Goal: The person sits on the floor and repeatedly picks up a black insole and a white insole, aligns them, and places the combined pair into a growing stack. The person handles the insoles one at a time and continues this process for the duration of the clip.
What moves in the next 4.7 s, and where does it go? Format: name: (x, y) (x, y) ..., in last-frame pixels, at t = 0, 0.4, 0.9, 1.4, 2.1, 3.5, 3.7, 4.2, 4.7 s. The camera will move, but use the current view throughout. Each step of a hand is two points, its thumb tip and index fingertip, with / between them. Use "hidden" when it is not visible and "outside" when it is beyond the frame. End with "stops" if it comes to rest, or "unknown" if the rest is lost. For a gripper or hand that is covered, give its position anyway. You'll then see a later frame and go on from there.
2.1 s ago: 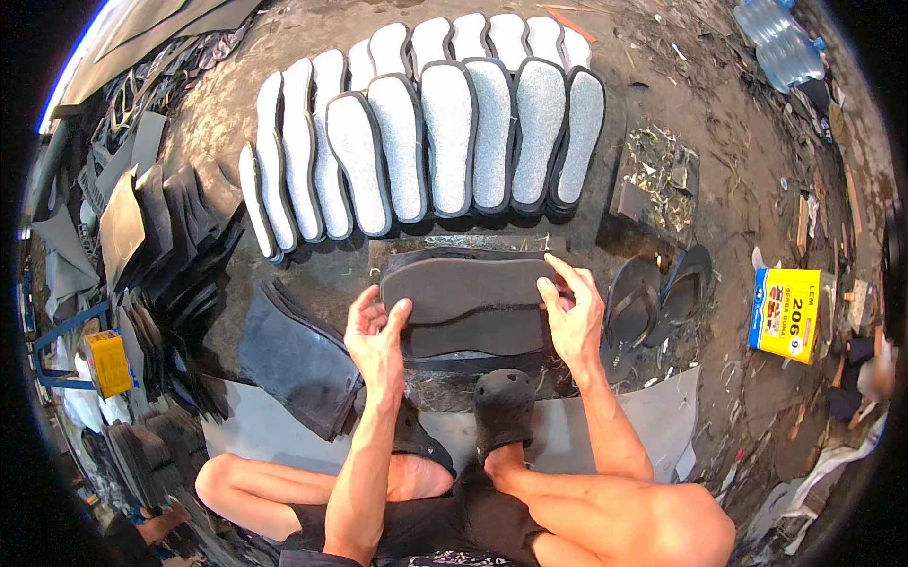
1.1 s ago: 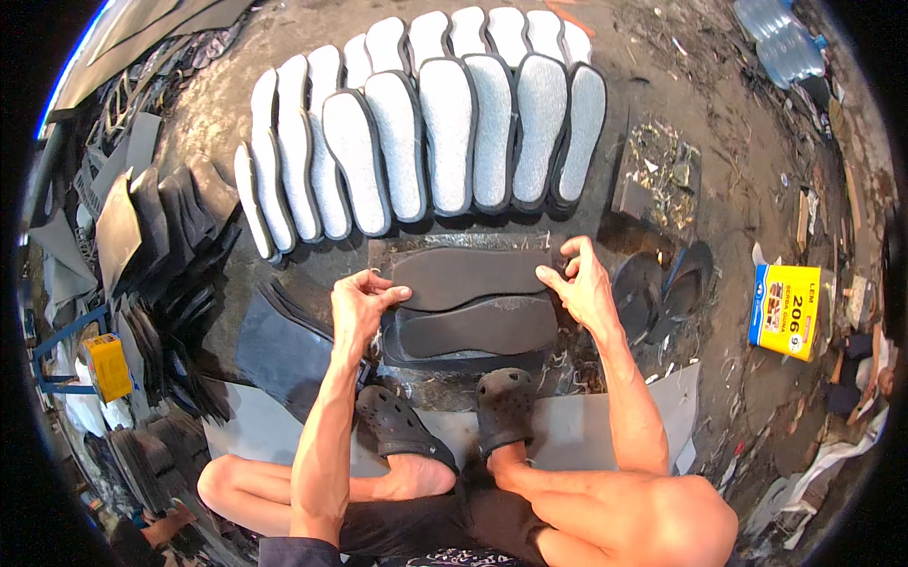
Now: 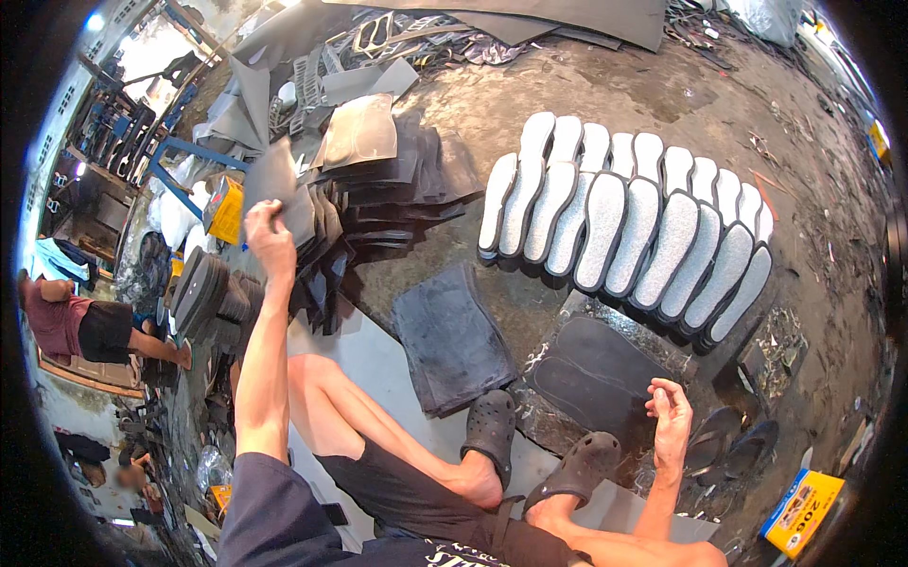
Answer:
dark rubber sheet: (451, 340) (451, 340) (462, 337) (566, 446) (636, 368) stops
black and white insole: (600, 231) (600, 231) (600, 231) (600, 231) (600, 231) (584, 193) (599, 189) (642, 367) (680, 454)
left hand: (289, 219)/(286, 203) (430, 298)/(424, 277) (425, 295)/(414, 285) (555, 500)/(552, 493) (566, 366)/(562, 350) (574, 217)/(551, 195) (550, 225)/(560, 217) (579, 343)/(575, 331) (636, 418)/(641, 375)
right hand: (662, 389)/(656, 383) (650, 394)/(645, 389) (642, 401)/(638, 397) (629, 401)/(618, 398) (672, 393)/(692, 372) (609, 305)/(619, 275) (668, 301)/(683, 275) (701, 395)/(708, 372) (716, 401)/(715, 381)

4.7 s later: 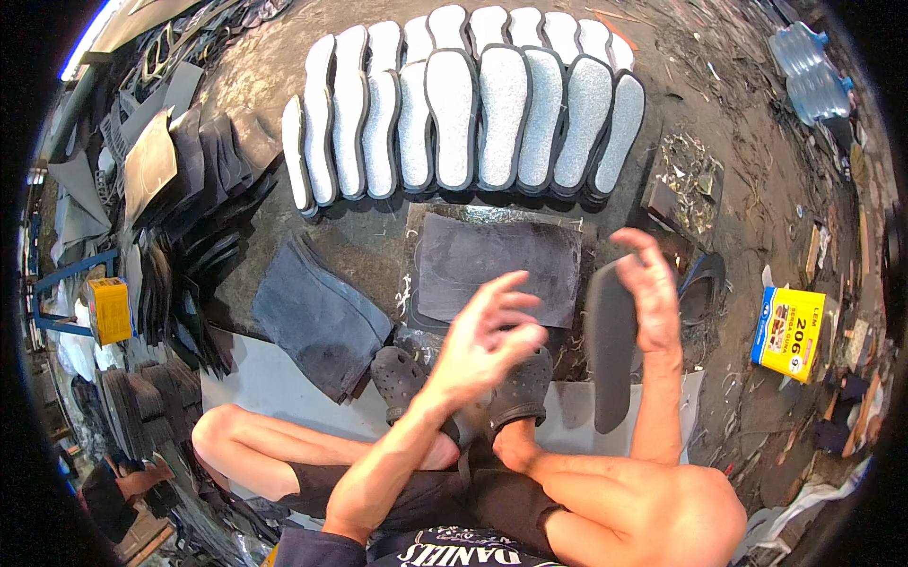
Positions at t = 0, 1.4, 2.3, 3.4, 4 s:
black and white insole: (611, 340) (567, 194) (497, 300) (491, 296) (511, 305)
left hand: (533, 327)/(519, 272) (468, 286)/(466, 274) (427, 300)/(416, 287) (475, 308)/(464, 281) (477, 53)/(441, 54)
right hand: (627, 266)/(616, 242) (655, 254)/(648, 229) (565, 307)/(573, 289) (524, 256)/(540, 214) (569, 290)/(590, 264)

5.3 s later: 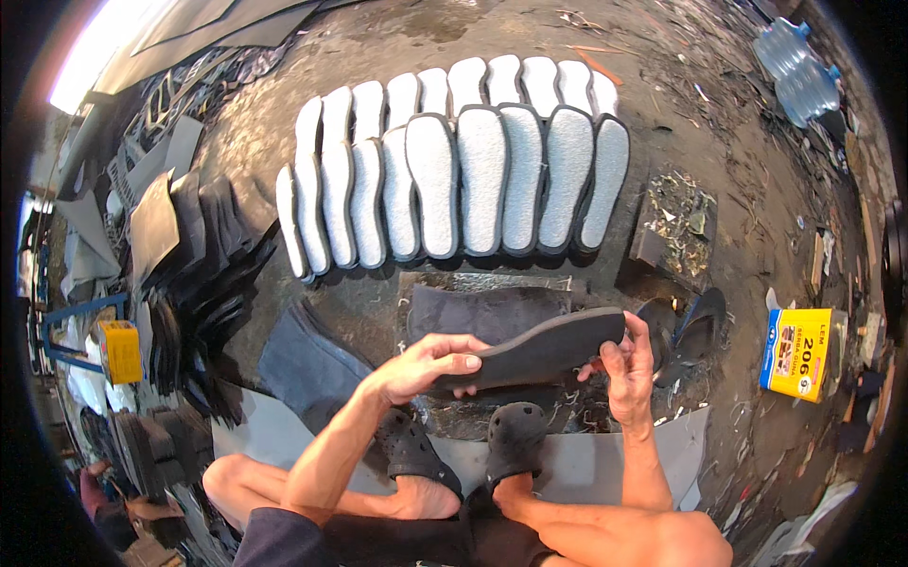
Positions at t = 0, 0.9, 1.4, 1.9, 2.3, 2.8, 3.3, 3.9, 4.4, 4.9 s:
dark rubber sheet: (485, 318) (476, 328) (499, 350) (495, 350) (495, 350) (495, 350) (499, 350) (472, 371) (106, 334) hidden
black and white insole: (496, 375) (496, 375) (496, 375) (496, 375) (496, 375) (496, 375) (496, 375) (468, 416) hidden hidden
black and white insole: (536, 352) (565, 323) (627, 315) (517, 343) (504, 329) (507, 329) (507, 327) (487, 352) hidden hidden
left hand: (478, 359)/(495, 348) (436, 336)/(428, 297) (437, 370)/(450, 356) (446, 346)/(432, 323) (434, 332)/(423, 317) (438, 330)/(426, 316) (439, 326)/(429, 321) (384, 376)/(378, 356) (127, 360)/(121, 351) (300, 355)/(279, 339)
right hand: (610, 344)/(625, 303) (629, 343)/(641, 320) (661, 350)/(668, 333) (584, 349)/(598, 324) (572, 335)/(584, 313) (572, 336)/(584, 314) (570, 332)/(600, 317) (574, 334)/(577, 323) (549, 341)/(539, 341) (550, 348)/(541, 347)

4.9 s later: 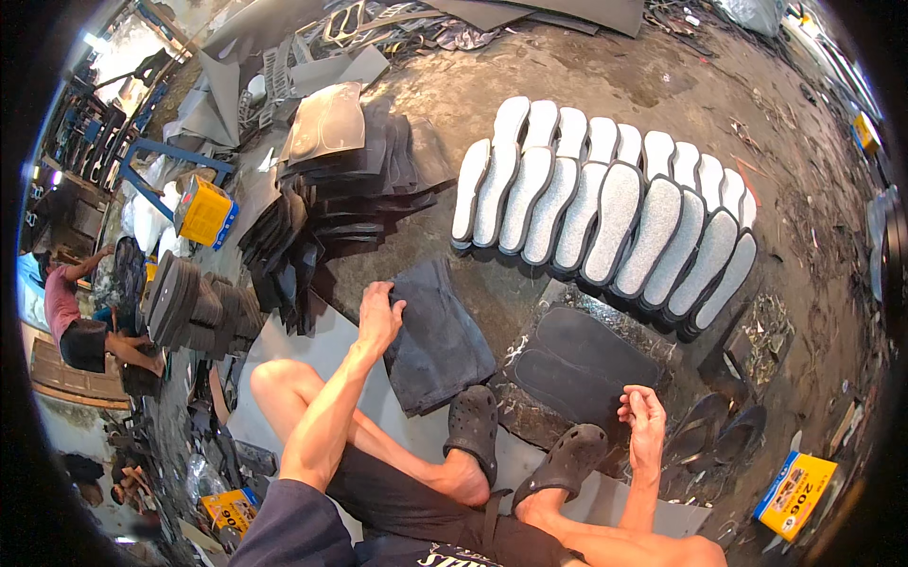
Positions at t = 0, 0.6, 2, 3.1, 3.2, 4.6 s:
dark rubber sheet: (437, 337) (435, 337) (572, 470) (624, 369) stops
black and white insole: (613, 224) (613, 224) (613, 224) (613, 224) (613, 224) (570, 157)
left hand: (404, 303)/(392, 280) (391, 289)/(385, 288) (549, 476)/(515, 473) (571, 325)/(555, 286) (581, 317)/(562, 274) (577, 219)/(547, 190)
right hand: (635, 393)/(626, 391) (624, 400)/(616, 396) (615, 414)/(600, 390) (668, 392)/(680, 382) (668, 391)/(679, 381) (613, 296)/(621, 259)

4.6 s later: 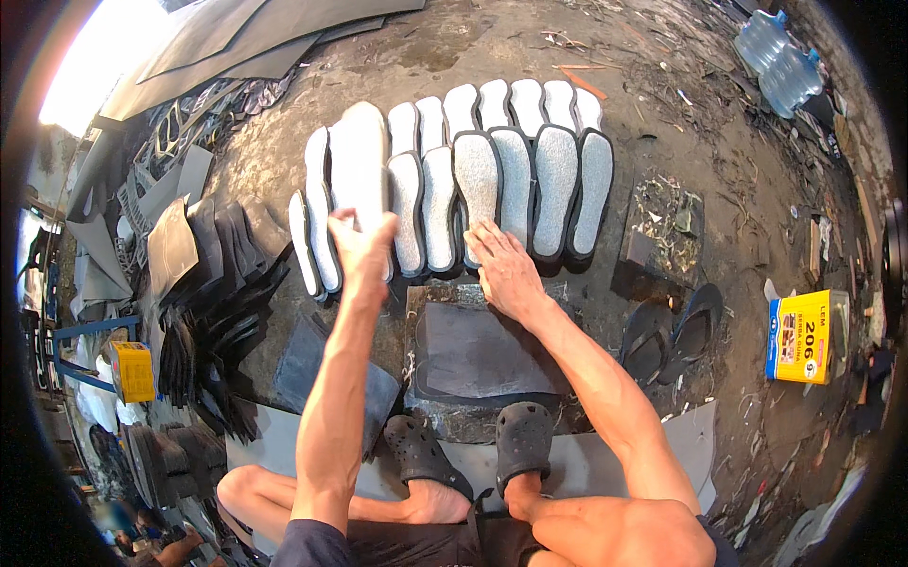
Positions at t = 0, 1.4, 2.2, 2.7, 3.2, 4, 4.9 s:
dark rubber sheet: (490, 350) (508, 362) (511, 350) (497, 352) (497, 352) (509, 334) (495, 339)
black and white insole: (363, 170) (591, 443) (616, 439) (647, 292) (510, 348) (600, 219) (498, 377)
left hand: (401, 223)/(367, 208) (463, 379)/(469, 374) (454, 357)/(457, 342) (450, 391)/(421, 362) (458, 373)/(451, 330) (476, 324)/(477, 326) (438, 381)/(428, 369)
right hand: (485, 269)/(473, 232) (650, 387)/(647, 375) (660, 381)/(660, 368) (644, 370)/(640, 352) (593, 332)/(599, 302) (662, 314)/(658, 282) (566, 370)/(573, 352)

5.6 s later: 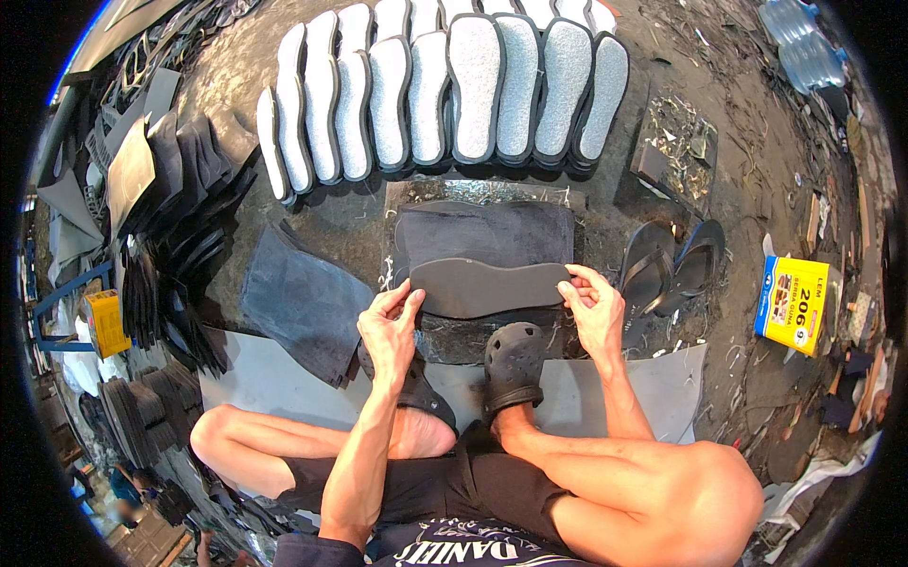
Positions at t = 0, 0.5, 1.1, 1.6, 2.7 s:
black and white insole: (475, 88) (475, 88) (475, 88) (469, 86) (550, 101)
left hand: (420, 294)/(406, 281) (424, 290)/(398, 280) (439, 19)/(404, 25) (480, 17)/(455, 22) (440, 125)/(461, 115)
right hand: (560, 287)/(567, 269) (536, 249)/(557, 200) (507, 214)/(513, 168) (533, 165)/(525, 127) (609, 118)/(632, 81)

